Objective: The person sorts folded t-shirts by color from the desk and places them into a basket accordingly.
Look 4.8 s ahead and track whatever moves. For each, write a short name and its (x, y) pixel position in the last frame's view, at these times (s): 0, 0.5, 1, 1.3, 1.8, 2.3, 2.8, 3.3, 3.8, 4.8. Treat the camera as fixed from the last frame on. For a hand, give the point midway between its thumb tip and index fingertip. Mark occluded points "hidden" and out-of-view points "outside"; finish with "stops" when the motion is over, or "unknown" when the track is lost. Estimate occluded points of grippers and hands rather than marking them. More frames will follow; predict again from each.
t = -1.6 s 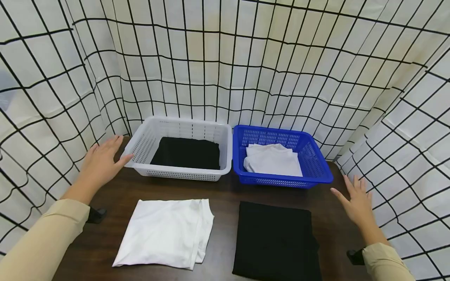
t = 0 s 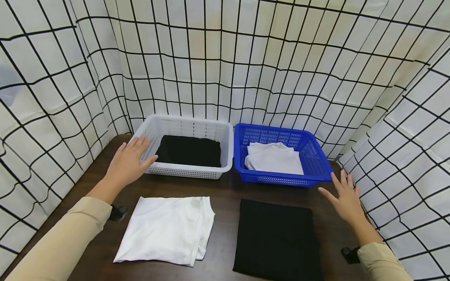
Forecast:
left hand: (147, 147) (154, 150) (159, 150) (161, 153) (170, 157) (177, 158) (183, 159) unknown

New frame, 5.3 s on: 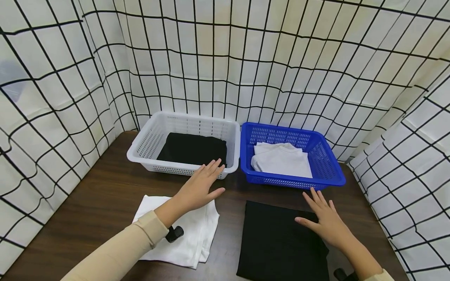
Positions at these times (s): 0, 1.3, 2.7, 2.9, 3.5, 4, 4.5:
right hand: (290, 203) (291, 211) (305, 215) (306, 213) (309, 215) (308, 219) (302, 228)

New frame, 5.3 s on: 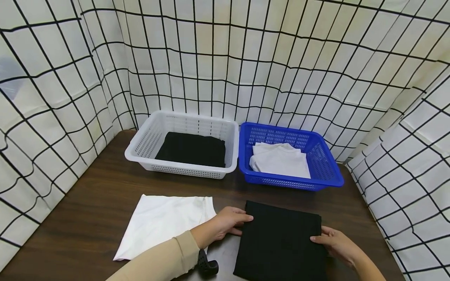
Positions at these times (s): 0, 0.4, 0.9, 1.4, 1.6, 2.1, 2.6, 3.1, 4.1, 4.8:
folded black t-shirt: (281, 243) (281, 243) (281, 243) (281, 241) (281, 242) (281, 241) (280, 239) (276, 235) (262, 227) (256, 207)
left hand: (242, 215) (242, 217) (242, 218) (244, 219) (244, 220) (242, 219) (239, 214) (234, 209) (221, 195) (217, 180)
right hand: (300, 231) (301, 231) (301, 230) (300, 229) (300, 229) (299, 228) (298, 223) (294, 217) (283, 202) (279, 186)

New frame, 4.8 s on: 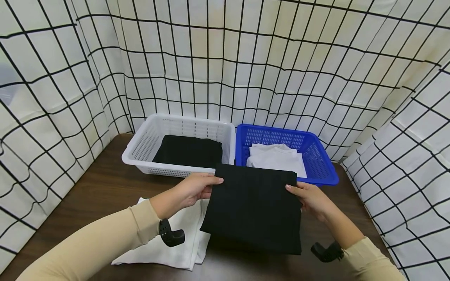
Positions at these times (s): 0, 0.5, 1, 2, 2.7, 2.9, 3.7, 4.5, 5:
folded black t-shirt: (253, 207) (250, 196) (245, 187) (234, 168) (227, 155) (225, 153) (217, 142) (206, 136) (198, 136)
left hand: (214, 181) (211, 171) (208, 164) (197, 146) (192, 134) (190, 133) (182, 123) (175, 115) (167, 116)
right hand: (275, 186) (271, 176) (267, 168) (255, 152) (249, 141) (248, 139) (239, 128) (230, 123) (221, 125)

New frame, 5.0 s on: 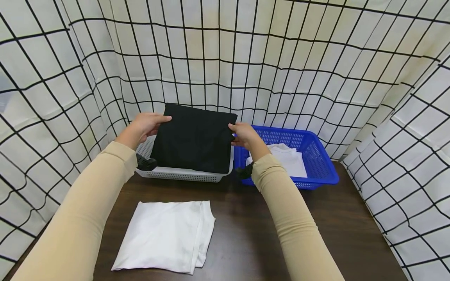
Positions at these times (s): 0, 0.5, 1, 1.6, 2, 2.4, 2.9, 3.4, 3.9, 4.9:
folded black t-shirt: (195, 138) (192, 137) (191, 139) (191, 144) (190, 145) (190, 152) stops
left hand: (163, 118) (161, 116) (157, 119) (160, 131) (158, 133) (153, 137) (152, 149) (150, 159) (146, 179) (139, 203)
right hand: (219, 126) (217, 124) (215, 125) (214, 136) (213, 138) (216, 140) (210, 146) (205, 164) (210, 184) (215, 224)

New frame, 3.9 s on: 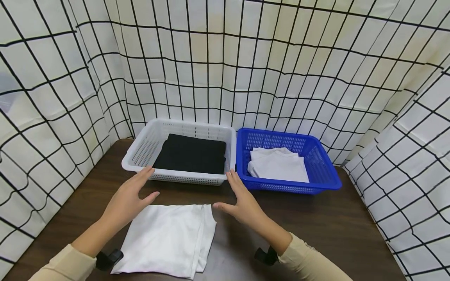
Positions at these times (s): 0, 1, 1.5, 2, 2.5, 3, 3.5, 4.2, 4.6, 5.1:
folded white t-shirt: (167, 240) (167, 240) (167, 240) (167, 240) (167, 240) (167, 240) (167, 239) (168, 241) (173, 240) (179, 235)
left hand: (148, 181) (141, 205) (133, 215) (128, 216) (125, 219) (128, 223) (129, 228) (132, 231) (136, 231) (140, 225)
right hand: (212, 187) (217, 228) (214, 233) (212, 226) (210, 227) (207, 228) (197, 230) (189, 235) (195, 231) (202, 227)

